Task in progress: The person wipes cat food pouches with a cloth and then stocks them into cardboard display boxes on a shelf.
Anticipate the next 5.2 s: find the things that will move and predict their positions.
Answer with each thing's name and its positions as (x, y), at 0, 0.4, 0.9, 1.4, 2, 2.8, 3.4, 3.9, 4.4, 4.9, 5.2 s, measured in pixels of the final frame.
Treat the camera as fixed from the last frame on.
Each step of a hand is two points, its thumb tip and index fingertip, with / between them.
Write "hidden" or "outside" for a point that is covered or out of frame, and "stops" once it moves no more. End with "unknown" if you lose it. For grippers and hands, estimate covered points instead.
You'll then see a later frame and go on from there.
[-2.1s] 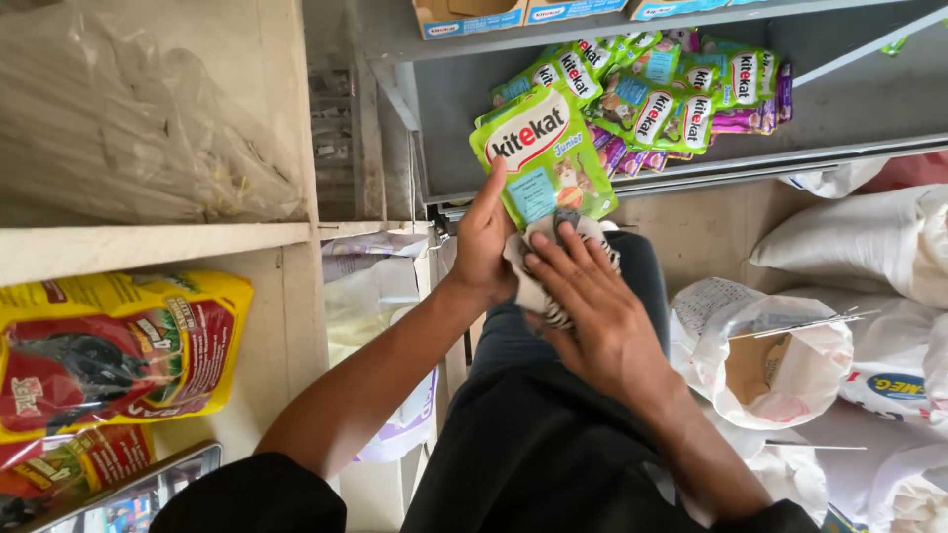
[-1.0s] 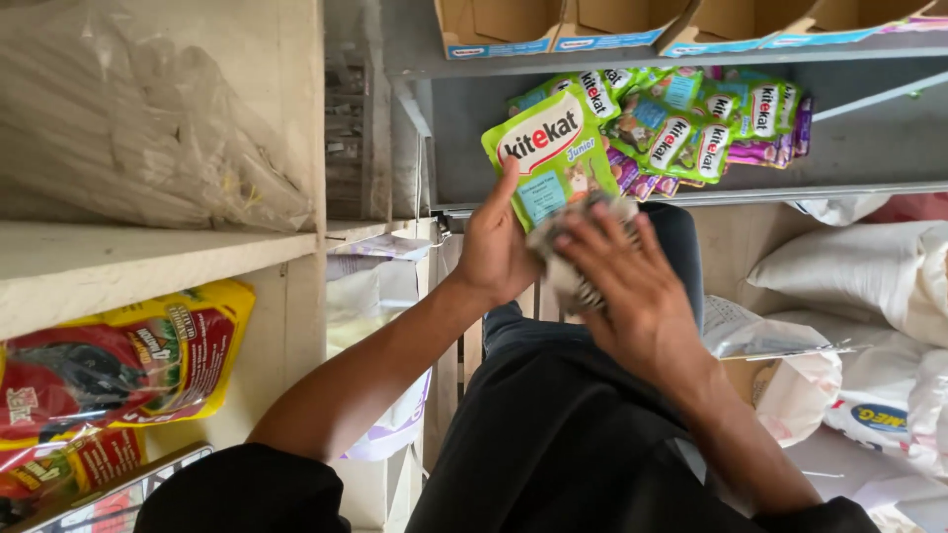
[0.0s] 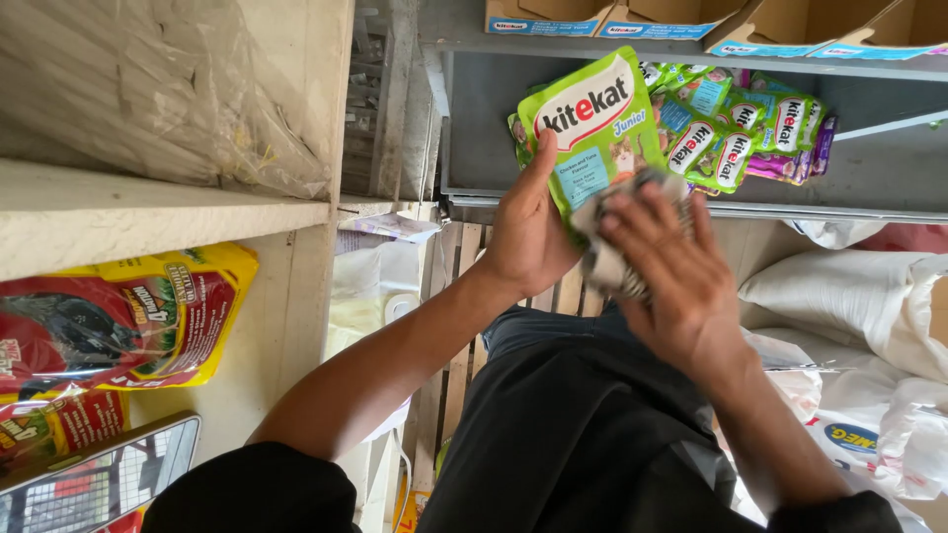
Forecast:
green Kitekat Junior pouch: (595, 136) (632, 156) (615, 168) (634, 136) (660, 144) (597, 182) (609, 164) (598, 196) (593, 189) (585, 166) (580, 174)
grey striped cloth: (622, 234) (601, 232) (676, 189) (592, 211) (607, 210) (641, 196) (644, 206) (704, 208) (835, 190) (622, 201) (618, 205)
left hand: (539, 131)/(617, 128) (539, 148)/(626, 161) (506, 133)/(638, 147) (515, 140)/(625, 156) (533, 161)/(628, 162) (527, 150)/(645, 157) (541, 159)/(649, 161) (579, 156)/(617, 143) (521, 136)/(613, 136) (528, 162)/(632, 184) (531, 166)/(633, 183)
right hand: (611, 285)/(605, 221) (596, 266)/(595, 213) (655, 211)/(677, 172) (587, 245)/(573, 204) (577, 250)/(604, 179) (613, 213)/(651, 143) (610, 222)/(654, 144) (653, 218)/(668, 187) (918, 246)/(862, 198) (600, 226)/(641, 147) (601, 226)/(635, 151)

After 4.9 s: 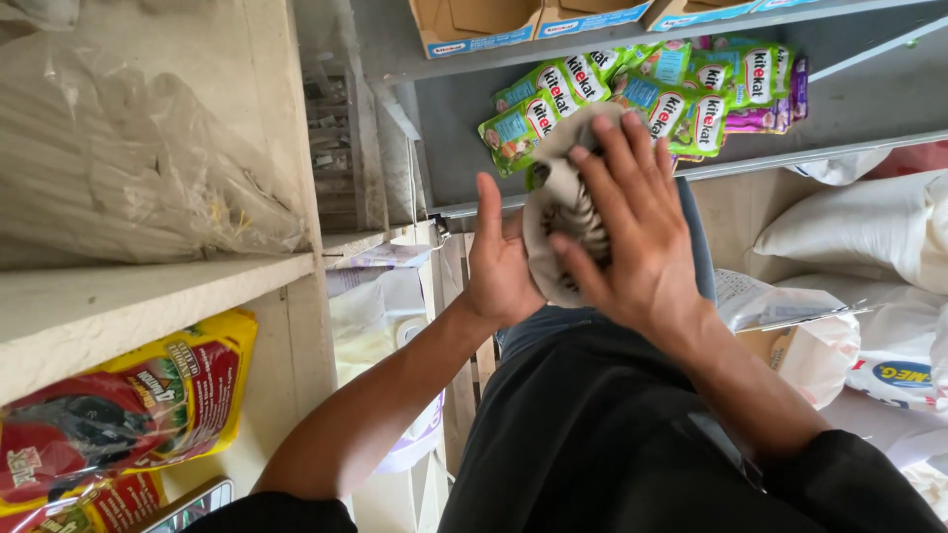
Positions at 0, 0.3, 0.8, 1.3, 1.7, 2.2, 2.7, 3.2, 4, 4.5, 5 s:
green Kitekat Junior pouch: (535, 178) (533, 186) (538, 193) (580, 152) (542, 193) (582, 153) (558, 164) (563, 159) (533, 174) (532, 176) (567, 233)
grey striped cloth: (573, 207) (571, 212) (579, 218) (553, 240) (584, 217) (561, 244) (570, 239) (587, 228) (567, 276) (617, 224) (598, 203)
left hand: (480, 185)/(584, 187) (483, 187)/(586, 185) (484, 185)/(591, 176) (483, 188)/(574, 173) (501, 181)/(584, 158) (500, 184)/(588, 178) (509, 168)/(598, 150) (516, 163)/(601, 150) (463, 151)/(544, 108) (461, 149)/(529, 98) (509, 183)/(609, 179)
right hand: (559, 235)/(579, 154) (560, 235)/(574, 158) (563, 261)/(566, 186) (537, 283)/(538, 206) (564, 255)/(576, 179) (543, 293)/(540, 221) (569, 276)/(570, 207) (574, 276)/(565, 205) (567, 324)/(549, 257) (607, 253)/(607, 192) (572, 241)/(576, 179)

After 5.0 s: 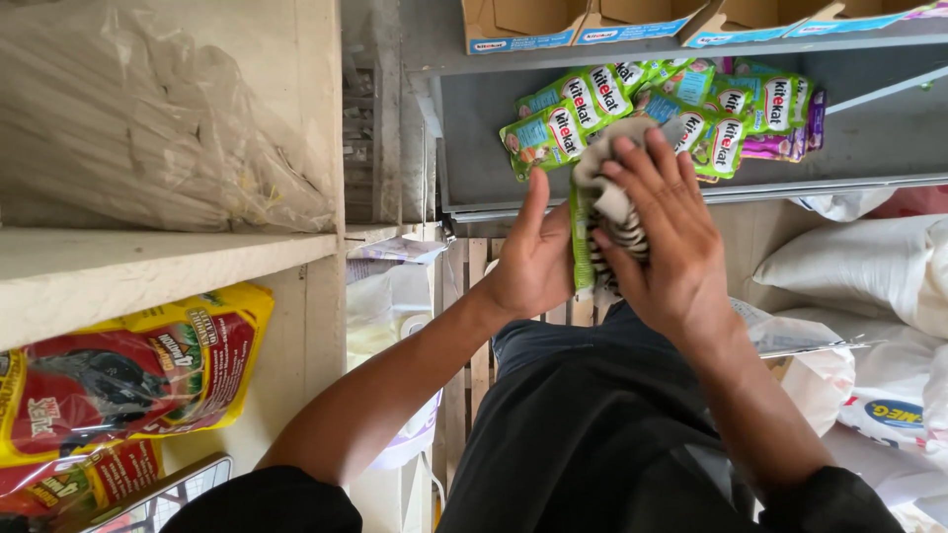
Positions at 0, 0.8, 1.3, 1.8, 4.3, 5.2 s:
green Kitekat Junior pouch: (584, 230) (633, 209) (660, 240) (751, 281) outside hidden
grey striped cloth: (619, 200) (667, 271) (797, 322) (830, 278) (803, 97) (803, 92)
left hand: (530, 175)/(630, 179) (599, 195)/(576, 129) (623, 208)/(676, 204) (697, 260)/(777, 234) outside unknown
right hand: (589, 237)/(599, 174) (625, 267)/(635, 242) (865, 354)/(836, 304) (782, 281)/(868, 228) (775, 112)/(814, 41) (770, 111)/(822, 18)

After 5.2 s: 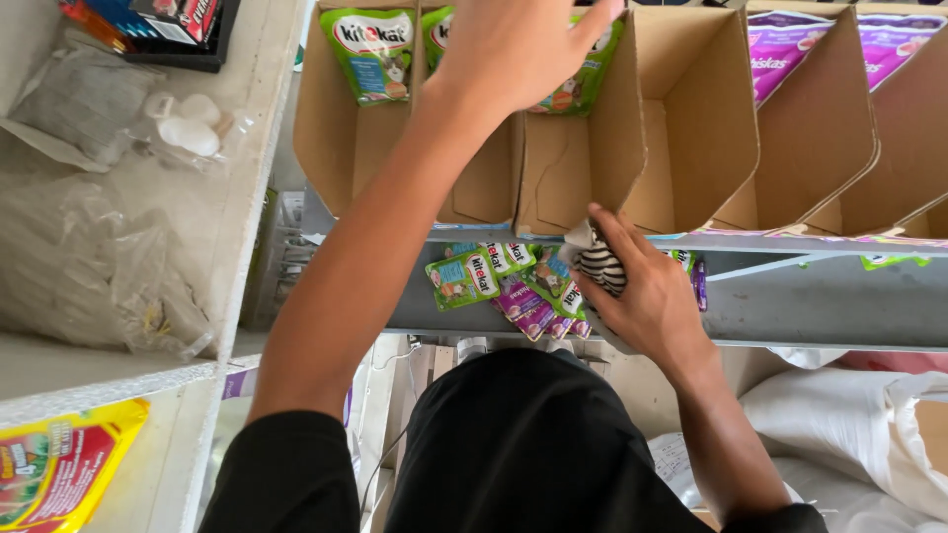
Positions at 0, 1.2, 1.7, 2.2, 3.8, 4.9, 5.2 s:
grey striped cloth: (595, 259) hidden hidden hidden (621, 410) (543, 220) (589, 229)
green Kitekat pouch: (554, 281) (554, 281) (554, 281) (554, 281) (554, 281) (482, 213) (483, 223)

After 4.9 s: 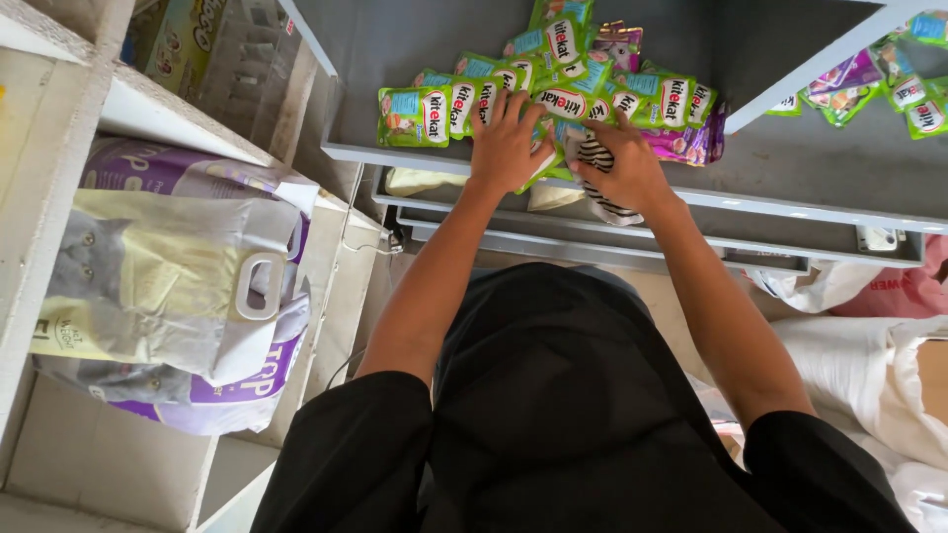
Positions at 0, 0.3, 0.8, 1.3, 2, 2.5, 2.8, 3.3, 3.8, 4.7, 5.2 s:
grey striped cloth: (604, 175) (654, 190) (631, 308) (574, 309) (436, 246) (451, 228) (444, 227) (454, 233) (448, 234) (457, 226) (430, 246)
green Kitekat pouch: (539, 157) (541, 167) (545, 187) (526, 160) (496, 176) (438, 190) (442, 176) (441, 194) (450, 179) (444, 189) (484, 178)
left hand: (547, 139)/(539, 111) (522, 137)/(532, 106) (522, 178)/(567, 147) (518, 194)/(522, 164) (444, 198)/(494, 197) (384, 169)/(486, 189) (378, 171)/(483, 187) (383, 176)/(487, 193) (384, 165)/(489, 187) (388, 176)/(494, 199) (402, 174)/(497, 203)
right hand: (576, 169)/(586, 126) (653, 175)/(650, 170) (665, 277)/(637, 271) (613, 278)/(586, 274) (418, 286)/(432, 214) (435, 264)/(452, 191) (433, 264)/(444, 197) (436, 254)/(451, 189) (433, 259)/(445, 194) (437, 255)/(455, 190) (420, 270)/(427, 204)

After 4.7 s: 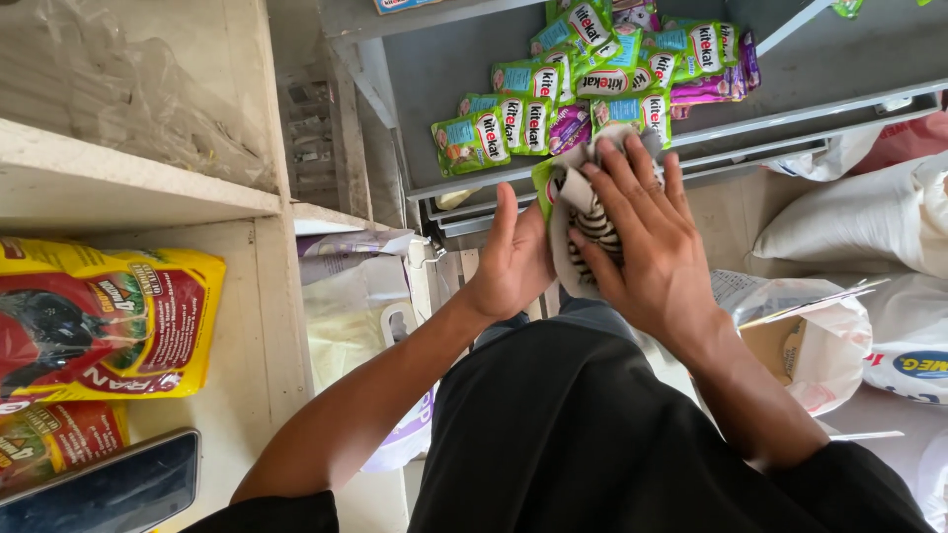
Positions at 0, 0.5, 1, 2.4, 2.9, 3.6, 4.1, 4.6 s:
grey striped cloth: (590, 215) (571, 242) (567, 242) (590, 223) (596, 231) (607, 229) (640, 212) (801, 326)
green Kitekat pouch: (548, 184) (583, 161) (592, 162) (549, 173) (529, 171) (561, 165) (716, 243) (844, 307)
left hand: (492, 188)/(592, 178) (500, 182)/(594, 181) (507, 185)/(598, 174) (536, 189)/(602, 170) (529, 184)/(594, 186) (548, 182)/(618, 188) (558, 173)/(632, 183) (763, 264)/(826, 325)
right hand: (571, 248)/(583, 180) (561, 267)/(560, 202) (559, 272)/(560, 198) (572, 250)/(593, 171) unknown

